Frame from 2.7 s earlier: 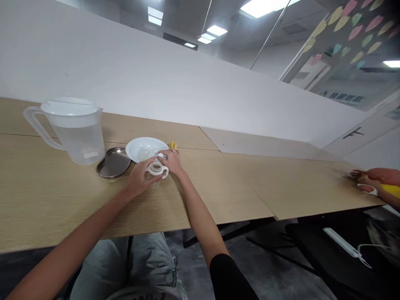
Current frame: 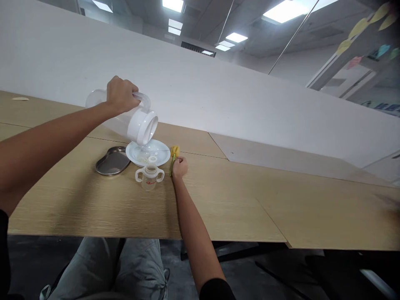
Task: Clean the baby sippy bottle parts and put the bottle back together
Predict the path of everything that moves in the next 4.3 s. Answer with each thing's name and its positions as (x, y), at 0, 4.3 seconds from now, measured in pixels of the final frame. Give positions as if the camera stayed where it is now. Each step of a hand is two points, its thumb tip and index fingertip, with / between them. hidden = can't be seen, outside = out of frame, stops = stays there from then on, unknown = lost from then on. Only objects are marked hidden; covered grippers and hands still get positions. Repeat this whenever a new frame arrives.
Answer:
translucent plastic pitcher with lid: (125, 119) (79, 129)
yellow sponge brush with green handle: (175, 155) (186, 149)
left hand: (132, 99)/(129, 100) (67, 131)/(53, 118)

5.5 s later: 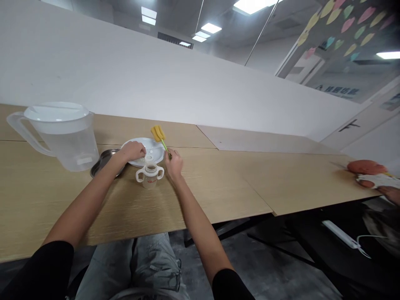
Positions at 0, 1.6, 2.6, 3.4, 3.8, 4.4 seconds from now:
straw assembly with white weight: (138, 159) (139, 156) (147, 123) (148, 125) stops
left hand: (143, 154)/(144, 155) (140, 148)/(142, 152) (150, 126)/(148, 124) (148, 128)/(149, 129) (149, 130)/(149, 133) (147, 129)/(145, 128)

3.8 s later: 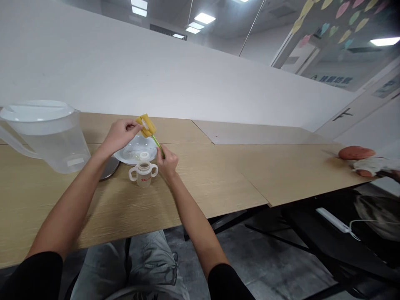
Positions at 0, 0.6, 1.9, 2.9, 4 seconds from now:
straw assembly with white weight: (141, 125) (138, 124) (139, 123) (131, 127) (99, 160)
left hand: (140, 126)/(140, 131) (138, 126)/(136, 125) (141, 122)/(137, 121) (133, 126)/(129, 129) (106, 158)/(103, 155)
right hand: (158, 148)/(157, 147) (156, 148)/(156, 147) (156, 148)/(156, 145) (162, 145)/(162, 147) (162, 145)/(163, 151)

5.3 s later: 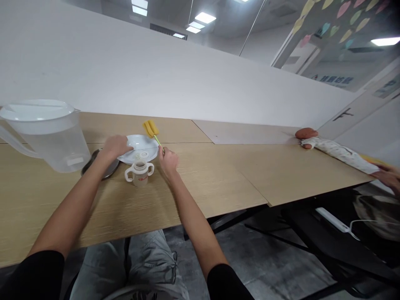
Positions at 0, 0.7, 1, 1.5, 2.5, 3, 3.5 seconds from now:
yellow sponge brush with green handle: (154, 134) (146, 144) (145, 146) (149, 141) (148, 139) (150, 139) (153, 136)
clear plastic bottle cap: (129, 152) (136, 132) (130, 133) (100, 147) (105, 152) stops
clear silicone bottle nipple: (135, 156) (135, 156) (135, 156) (135, 156) (135, 156) (136, 153) (132, 121)
left hand: (133, 147)/(128, 142) (141, 130)/(141, 130) (136, 134)/(137, 129) (98, 146)/(105, 135) (119, 146)/(124, 141) (134, 156)/(138, 154) (130, 119)/(132, 113)
right hand: (159, 147)/(161, 153) (153, 152)/(158, 160) (153, 153)/(157, 160) (158, 151)/(161, 160) (157, 150)/(161, 158) (158, 150)/(162, 158) (160, 149)/(162, 158)

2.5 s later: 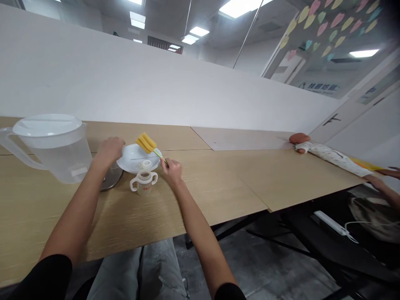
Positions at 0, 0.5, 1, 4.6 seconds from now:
clear silicone bottle nipple: (137, 165) (139, 162) (137, 133) (111, 173)
left hand: (123, 156)/(127, 150) (137, 165)/(141, 163) (136, 131)/(138, 125) unknown

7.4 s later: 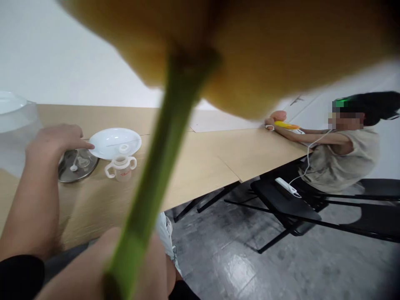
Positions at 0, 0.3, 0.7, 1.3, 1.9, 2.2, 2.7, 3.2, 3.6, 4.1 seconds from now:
yellow sponge brush with green handle: hidden hidden (153, 122) (132, 124) (128, 132) (133, 132) (135, 127) (147, 124) stops
white screw collar ring: (124, 148) (124, 148) (124, 149) (106, 115) (116, 121) (121, 120) (112, 111) (80, 154) (82, 163) (85, 166)

